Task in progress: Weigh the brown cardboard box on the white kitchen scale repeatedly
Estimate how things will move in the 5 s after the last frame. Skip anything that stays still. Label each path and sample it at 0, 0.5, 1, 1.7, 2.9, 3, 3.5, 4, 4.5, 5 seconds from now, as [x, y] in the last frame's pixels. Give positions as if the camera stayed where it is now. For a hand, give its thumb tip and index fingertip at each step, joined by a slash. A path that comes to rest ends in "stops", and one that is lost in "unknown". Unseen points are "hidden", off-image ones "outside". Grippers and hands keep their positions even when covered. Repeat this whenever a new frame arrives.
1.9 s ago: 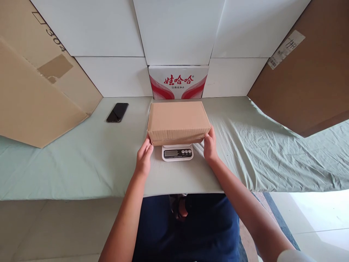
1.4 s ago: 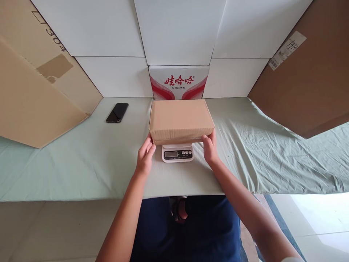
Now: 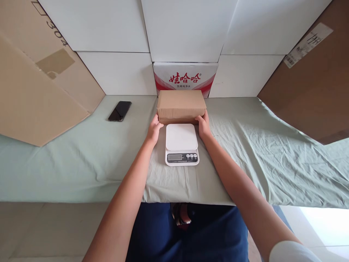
small brown cardboard box: [182, 106] [180, 105] [181, 106] [182, 106] [184, 110] [185, 118] [184, 124] stops
left hand: [164, 125]/[165, 109] [157, 110]/[162, 111] [159, 113]/[163, 111] [159, 113]/[164, 111] [152, 138]/[154, 120] [151, 148]/[153, 130] [149, 146]/[155, 132] [150, 147]/[154, 133] [146, 146]/[147, 130] [143, 145]/[144, 128]
right hand: [196, 118]/[197, 111] [196, 118]/[198, 110] [196, 118]/[197, 110] [196, 119]/[197, 109] [205, 128]/[211, 108] [203, 136]/[215, 113] [203, 140]/[218, 119] [204, 138]/[212, 120] [214, 137]/[224, 119] [225, 128]/[221, 121]

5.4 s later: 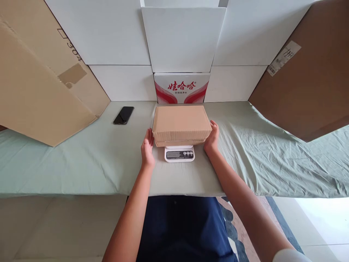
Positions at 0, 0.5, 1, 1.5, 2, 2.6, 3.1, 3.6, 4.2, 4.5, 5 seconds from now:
small brown cardboard box: [181, 125] [181, 125] [181, 125] [181, 126] [182, 114] [179, 110] stops
left hand: [145, 139]/[149, 128] [147, 139]/[153, 129] [148, 140]/[155, 129] [146, 145]/[151, 132] [148, 128]/[156, 119] [156, 118]/[162, 116] [155, 116]/[161, 114] unknown
right hand: [214, 125]/[210, 121] [213, 125]/[207, 123] [212, 125]/[207, 123] [216, 129]/[211, 125] [200, 129]/[207, 114] [193, 119]/[198, 109] [192, 120]/[197, 110] [194, 120]/[197, 111] [193, 120]/[196, 112] stops

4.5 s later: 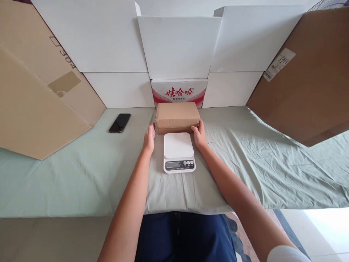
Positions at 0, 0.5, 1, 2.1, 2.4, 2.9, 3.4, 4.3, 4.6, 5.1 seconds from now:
small brown cardboard box: [177, 117] [177, 117] [178, 117] [180, 133] stops
left hand: [149, 124]/[154, 122] [153, 125]/[160, 122] [156, 126]/[159, 122] [151, 160]/[153, 142] [151, 159]/[153, 142] [151, 159]/[153, 141] [149, 159]/[154, 141] stops
right hand: [192, 127]/[195, 118] [193, 127]/[194, 118] [192, 127]/[193, 117] [199, 150]/[203, 136] [199, 149]/[203, 136] [199, 149]/[203, 137] [200, 149]/[203, 137] [202, 147]/[203, 138] stops

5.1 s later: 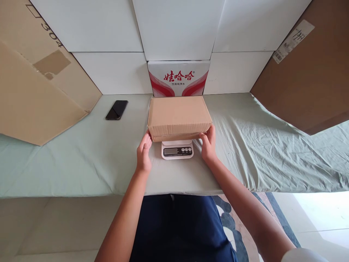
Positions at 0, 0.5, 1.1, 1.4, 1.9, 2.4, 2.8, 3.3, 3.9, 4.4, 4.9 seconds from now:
small brown cardboard box: [179, 118] [179, 119] [179, 119] [179, 119] [178, 118] [177, 93] [175, 103] [174, 104] [176, 104] [177, 100] [180, 116]
left hand: [146, 143]/[151, 129] [145, 142]/[151, 129] [139, 141]/[144, 128] [142, 141]/[147, 131] [150, 144]/[148, 130] [152, 105]/[151, 98] [150, 111]/[152, 107] [148, 109]/[156, 104] [151, 110]/[156, 104] [150, 110]/[156, 103] [144, 144]/[152, 121]
right hand: [201, 133]/[202, 125] [201, 133]/[202, 126] [207, 132]/[207, 124] [207, 133]/[205, 127] [200, 137]/[199, 125] [193, 106]/[197, 93] [194, 109]/[197, 101] [193, 109]/[192, 100] [193, 110]/[194, 101] [196, 108]/[196, 98] [199, 135]/[202, 120]

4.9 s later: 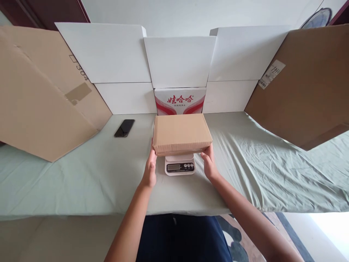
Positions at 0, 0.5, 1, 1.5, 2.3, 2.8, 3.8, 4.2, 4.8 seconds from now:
small brown cardboard box: [182, 134] [181, 137] [181, 137] [181, 138] [181, 138] [181, 138] [181, 137] [178, 118] [177, 123]
left hand: [151, 160]/[157, 139] [150, 162]/[156, 141] [150, 161]/[157, 141] [145, 162]/[150, 140] [148, 159]/[154, 141] [149, 160]/[156, 141] [151, 159]/[158, 140] [152, 128]/[160, 120] [154, 128]/[162, 124]
right hand: [200, 151]/[201, 137] [199, 153]/[201, 139] [199, 153]/[201, 138] [211, 148]/[211, 136] [212, 144]/[209, 133] [209, 148]/[205, 134] [209, 148]/[202, 134] [196, 124]/[197, 113] [195, 125]/[191, 119]

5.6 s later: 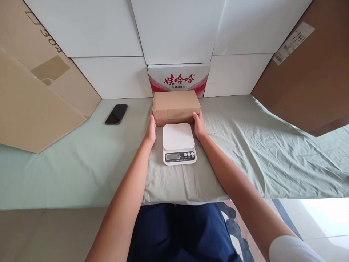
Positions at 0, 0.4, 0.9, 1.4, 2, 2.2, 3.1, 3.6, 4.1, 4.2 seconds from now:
small brown cardboard box: [176, 108] [175, 108] [175, 107] [171, 100] [178, 120] [178, 122] stops
left hand: [150, 115]/[157, 108] [151, 115]/[156, 108] [150, 115]/[156, 108] [148, 120]/[145, 104] [145, 154]/[151, 131] [147, 151]/[153, 130] [147, 150]/[152, 129] [121, 147]/[126, 126] [120, 144]/[131, 127] [120, 144]/[132, 127]
right hand: [194, 111]/[192, 104] [193, 111]/[192, 105] [193, 112]/[192, 105] [188, 118]/[193, 101] [202, 141]/[206, 121] [201, 140]/[206, 121] [205, 137]/[204, 121] [230, 129]/[227, 119] [219, 126]/[213, 121] [218, 126]/[213, 121]

